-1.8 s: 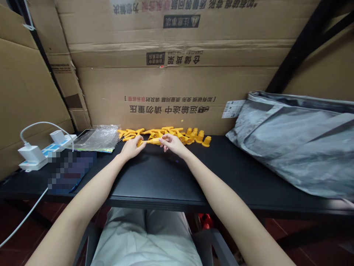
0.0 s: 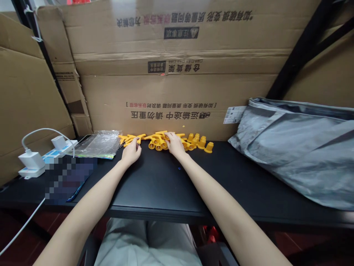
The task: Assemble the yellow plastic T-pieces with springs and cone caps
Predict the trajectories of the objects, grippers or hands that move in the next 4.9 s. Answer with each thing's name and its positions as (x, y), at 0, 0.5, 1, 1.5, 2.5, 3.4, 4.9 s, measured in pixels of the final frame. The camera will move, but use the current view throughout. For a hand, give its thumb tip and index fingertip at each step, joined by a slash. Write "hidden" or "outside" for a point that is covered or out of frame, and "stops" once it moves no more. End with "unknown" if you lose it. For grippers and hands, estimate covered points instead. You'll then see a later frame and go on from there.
yellow T-piece with spring: (132, 142) (131, 146) (130, 147) (133, 150) (137, 151) (146, 149) (145, 148)
yellow cone cap: (209, 147) (209, 147) (209, 145) (209, 144) (173, 141) (161, 148) (162, 148)
left hand: (139, 146)/(140, 139) (132, 153)/(139, 147) (134, 151)/(137, 150) (135, 153)/(138, 152) (133, 154)/(137, 149) (145, 151)/(146, 146) (144, 151)/(146, 146)
right hand: (167, 140)/(162, 134) (172, 140)/(165, 131) (208, 142)/(211, 133) (207, 148)/(207, 143) (173, 144)/(167, 136) (164, 151)/(156, 144) (163, 142)/(168, 149)

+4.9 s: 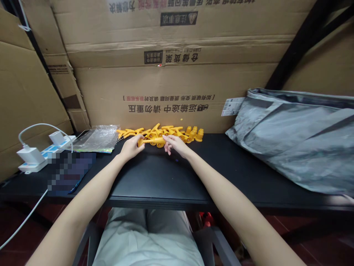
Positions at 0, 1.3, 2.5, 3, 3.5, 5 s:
yellow T-piece with spring: (143, 141) (143, 141) (163, 124) (164, 123) (157, 127) hidden
yellow cone cap: (159, 140) (158, 140) (175, 127) (171, 130) (164, 133) hidden
left hand: (143, 144)/(144, 139) (146, 143)/(143, 140) (140, 145)/(139, 138) (140, 147)/(139, 141) (141, 147)/(139, 141) (133, 133)/(135, 132)
right hand: (161, 135)/(166, 142) (159, 140)/(160, 137) (172, 130)/(175, 123) (169, 131)/(165, 125) (161, 132)/(153, 127) (197, 137)/(195, 132)

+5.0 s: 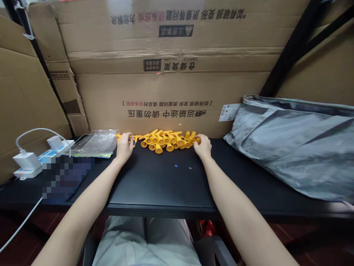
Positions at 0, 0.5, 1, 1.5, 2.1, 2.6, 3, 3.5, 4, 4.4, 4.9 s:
yellow T-piece with spring: (129, 138) (129, 141) (133, 143) (135, 143) (138, 146) stops
yellow cone cap: (197, 140) (198, 138) (196, 131) (172, 134) (158, 144) (156, 144) stops
left hand: (132, 137)/(133, 137) (133, 139)/(133, 142) (135, 146)/(133, 149) (137, 145)/(136, 144) (140, 148)/(138, 145) (141, 148)/(142, 142) stops
right hand: (196, 142)/(194, 137) (189, 140)/(187, 141) (191, 135)/(190, 131) (169, 137)/(168, 129) (160, 146)/(154, 142) (157, 148)/(151, 144) (153, 147)/(150, 140) (156, 139)/(155, 141) (156, 140)/(158, 145) (155, 145)/(161, 142) (155, 142)/(158, 141)

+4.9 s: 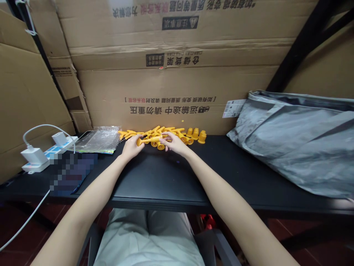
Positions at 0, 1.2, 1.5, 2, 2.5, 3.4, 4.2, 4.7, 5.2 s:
yellow T-piece with spring: (143, 141) (144, 141) (144, 141) (145, 141) (145, 141) (146, 141) (145, 141) (149, 136) (164, 125)
yellow cone cap: (158, 138) (158, 139) (158, 139) (157, 139) (158, 140) (159, 140) (159, 140) (164, 136) (172, 134)
left hand: (142, 143)/(144, 137) (147, 144)/(145, 137) (145, 142)/(145, 137) (143, 140)/(144, 138) (143, 140)/(144, 138) (145, 140)/(144, 138) (145, 140)/(145, 137) (147, 141)/(147, 133) (150, 146)/(149, 150)
right hand: (157, 139)/(160, 138) (158, 136)/(160, 142) (157, 138)/(158, 136) (157, 138)/(159, 139) (158, 135)/(161, 143) (160, 132)/(162, 147) (161, 133)/(160, 145) (167, 131)/(167, 134) (169, 136)/(170, 131)

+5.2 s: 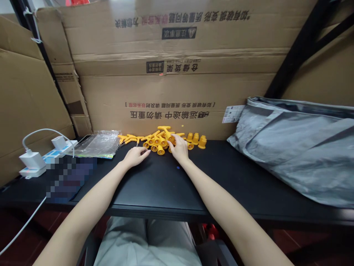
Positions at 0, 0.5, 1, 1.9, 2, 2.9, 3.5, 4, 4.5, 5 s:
yellow T-piece with spring: hidden hidden hidden (135, 139) (135, 139) (133, 142) (135, 152) stops
left hand: (150, 151)/(149, 155) (151, 152)/(148, 157) (143, 151)/(143, 148) (138, 143)/(139, 141) (137, 143)/(138, 140) (131, 141)/(132, 145) (137, 154)/(139, 153) stops
right hand: (169, 141)/(170, 135) (169, 144)/(167, 134) (168, 146)/(167, 134) (168, 147)/(167, 134) (168, 147)/(167, 134) (168, 148)/(167, 134) (168, 148)/(167, 134) (152, 146)/(148, 139) (147, 143)/(145, 140) (148, 143)/(145, 134)

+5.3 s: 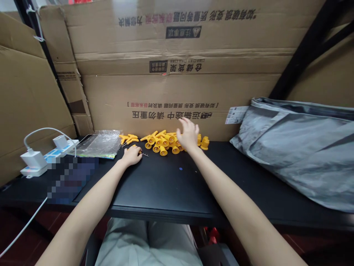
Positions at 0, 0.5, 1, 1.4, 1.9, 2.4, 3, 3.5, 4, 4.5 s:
yellow T-piece with spring: (139, 153) (138, 153) (139, 152) (139, 153) (138, 153) (142, 149) (146, 148) stops
yellow cone cap: (205, 143) (205, 142) (211, 141) (207, 134) (183, 135) (170, 143) (163, 145) stops
left hand: (141, 154)/(142, 153) (141, 154)/(142, 153) (141, 154)/(142, 153) (141, 154)/(142, 153) (135, 154)/(136, 150) (140, 152)/(141, 149) (144, 151)/(146, 147) stops
right hand: (179, 130)/(178, 120) (199, 147)/(200, 144) (203, 144)/(207, 140) (200, 131)/(206, 128) (177, 131)/(179, 132) (163, 147)/(165, 141) (161, 148)/(163, 143) (162, 150)/(164, 143) (161, 148)/(164, 145) (163, 150)/(165, 143)

